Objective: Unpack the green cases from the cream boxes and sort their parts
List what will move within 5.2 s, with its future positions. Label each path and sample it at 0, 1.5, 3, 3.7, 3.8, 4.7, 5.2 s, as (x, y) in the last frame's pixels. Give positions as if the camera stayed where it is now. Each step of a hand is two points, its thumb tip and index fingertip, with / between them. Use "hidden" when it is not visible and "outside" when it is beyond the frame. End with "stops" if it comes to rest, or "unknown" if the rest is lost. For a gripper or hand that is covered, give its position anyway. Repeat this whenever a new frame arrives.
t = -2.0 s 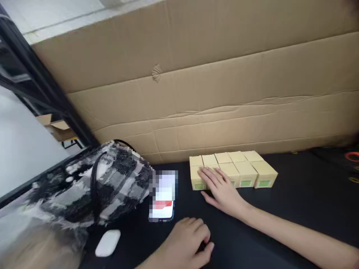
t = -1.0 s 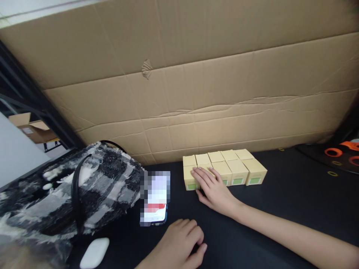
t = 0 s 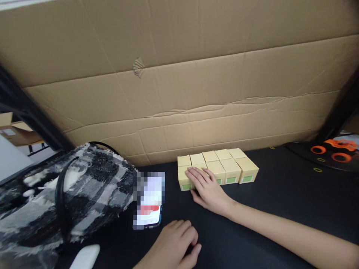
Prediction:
cream box with green label: (185, 179) (185, 179) (185, 179) (185, 180) (186, 186) (220, 232) (217, 231)
left hand: (191, 244)/(192, 248) (192, 246)/(192, 249) (189, 243)/(192, 246) (192, 244)/(193, 248) (190, 237)/(193, 241) (206, 241)/(218, 203) (206, 241)/(214, 205)
right hand: (193, 188)/(185, 173) (193, 188)/(185, 173) (193, 188)/(185, 173) (193, 190)/(184, 180) (194, 193)/(185, 188) (235, 232)/(222, 217) (233, 232)/(220, 209)

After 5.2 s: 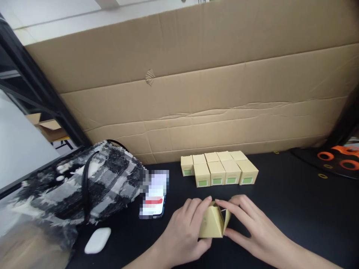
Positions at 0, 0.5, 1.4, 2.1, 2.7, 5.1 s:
cream box with green label: (213, 222) (206, 217) (196, 201) (205, 211) (216, 217) (271, 165)
green case lid: hidden (207, 216) (240, 197) (242, 199) (242, 199) (222, 241)
clear plastic case base: hidden hidden (241, 208) (199, 206) stops
small yellow ring pin: hidden hidden (242, 188) (242, 196) (242, 196) hidden
left hand: (203, 232)/(211, 199) (201, 225)/(206, 225) (196, 209)/(186, 193) (213, 209)/(196, 203) (203, 200)/(190, 195) unknown
right hand: (228, 225)/(217, 203) (233, 243)/(221, 239) (240, 186)/(241, 192) (232, 251)/(217, 239) (241, 249)/(221, 236) outside/(215, 242)

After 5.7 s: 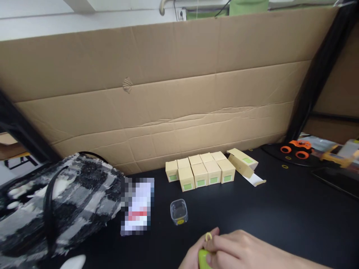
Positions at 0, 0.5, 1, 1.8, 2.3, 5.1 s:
cream box with green label: (227, 171) (227, 171) (227, 171) (227, 171) (227, 171) (220, 250)
green case lid: (205, 259) (217, 252) (229, 188) (207, 228) (216, 236) (226, 197)
pale pink rounded insert: hidden (213, 268) (204, 203) stops
small yellow ring pin: (209, 237) hidden hidden (214, 224) (223, 235) (256, 190)
left hand: (215, 226)/(209, 251) outside/(214, 239) (208, 214)/(212, 195) (210, 236)/(210, 225) (212, 239)/(212, 232) (205, 250)/(211, 215)

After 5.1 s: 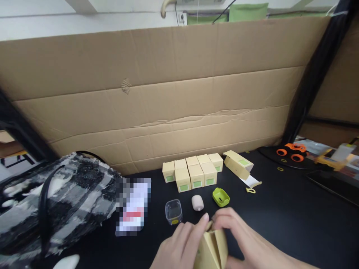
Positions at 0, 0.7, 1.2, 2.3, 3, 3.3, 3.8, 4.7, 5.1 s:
cream box with green label: (211, 250) (201, 238) (194, 231) (202, 238) (263, 160) (260, 165) stops
green case lid: hidden hidden (240, 213) (230, 227) (230, 227) (230, 228) (200, 257) (215, 217) (209, 249)
clear plastic case base: hidden hidden (244, 226) (229, 238) (229, 238) (227, 238) outside (165, 220) (163, 216)
pale pink rounded insert: hidden hidden hidden hidden hidden hidden hidden (212, 227) (209, 267)
small yellow ring pin: hidden hidden (238, 201) (231, 224) (231, 224) (231, 224) (202, 250) (221, 206) (213, 232)
left hand: (198, 250)/(204, 215) (192, 250)/(207, 242) (194, 246)/(184, 213) (197, 234)/(186, 221) outside/(215, 217) (240, 252)/(223, 215) outside/(194, 233) (160, 230)/(168, 212) (198, 262)/(215, 253)
right hand: (221, 254)/(216, 235) (216, 236)/(213, 244) (237, 195)/(235, 203) outside (281, 164)/(271, 164) (278, 183)/(266, 175) (209, 251)/(203, 260) (222, 204)/(219, 211) (215, 225)/(211, 235)

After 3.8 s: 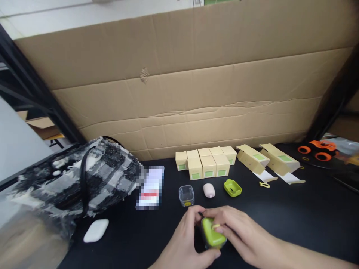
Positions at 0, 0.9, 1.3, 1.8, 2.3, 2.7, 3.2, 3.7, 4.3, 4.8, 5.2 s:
green case lid: (214, 232) (231, 200) (224, 225) (213, 232) (213, 231) (213, 237) (219, 240) (245, 178) (218, 208) (213, 226) (212, 223)
clear plastic case base: (209, 241) (180, 200) (177, 197) stops
pale pink rounded insert: hidden (226, 209) (222, 241) (208, 241) (212, 246) (211, 251) (215, 254) (197, 190) stops
small yellow ring pin: (216, 226) (237, 191) (228, 213) (219, 221) (216, 216) (218, 219) (220, 220) (222, 216) (225, 212) (220, 226) (222, 230)
left hand: (214, 256)/(206, 214) (175, 208)/(182, 194) (212, 235)/(226, 232) (219, 256)/(207, 232) (224, 252)/(215, 205) (231, 261)/(219, 207) (224, 226)/(232, 227) (197, 198)/(202, 190) (219, 211)/(218, 210) (220, 231)/(215, 225) (220, 228)/(215, 223)
right hand: (222, 229)/(216, 235) (238, 190)/(234, 196) (229, 208)/(224, 216) (223, 257)/(225, 246) (220, 249)/(215, 244) (223, 254)/(212, 247) (231, 261)/(217, 249) (249, 186)/(250, 171) (230, 227)/(224, 219) (217, 227)/(222, 230) (217, 226)/(224, 234)

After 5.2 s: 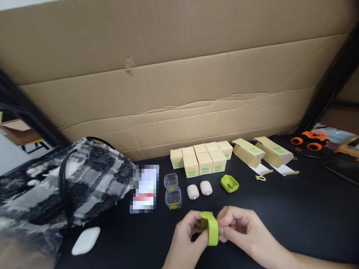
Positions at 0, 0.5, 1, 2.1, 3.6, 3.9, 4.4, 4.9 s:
cream box with green label: (218, 161) (218, 161) (218, 161) (218, 161) (221, 158) (216, 217) (202, 221) (202, 225)
green case lid: (229, 183) (229, 183) (229, 183) (220, 184) stops
green case lid: (210, 228) (228, 232) (245, 180) (234, 182) (235, 189) (235, 189) (235, 189) hidden
small yellow ring pin: (220, 231) (211, 231) (211, 233) (213, 237) (268, 186) stops
green case with clear base: hidden hidden hidden hidden hidden hidden (202, 216) (216, 218)
left hand: (218, 229)/(213, 224) (215, 230)/(208, 230) (213, 232)/(205, 234) (212, 237)/(207, 236) (203, 233)/(212, 231) (210, 242)/(208, 207) (196, 230)/(202, 218) (201, 236)/(203, 224)
right hand: (215, 228)/(222, 234) (231, 235)/(217, 221) (240, 191)/(240, 179) (229, 191)/(222, 172) (229, 164)/(219, 153) (230, 221)/(213, 203) (231, 250)/(220, 245) (231, 212)/(230, 216)

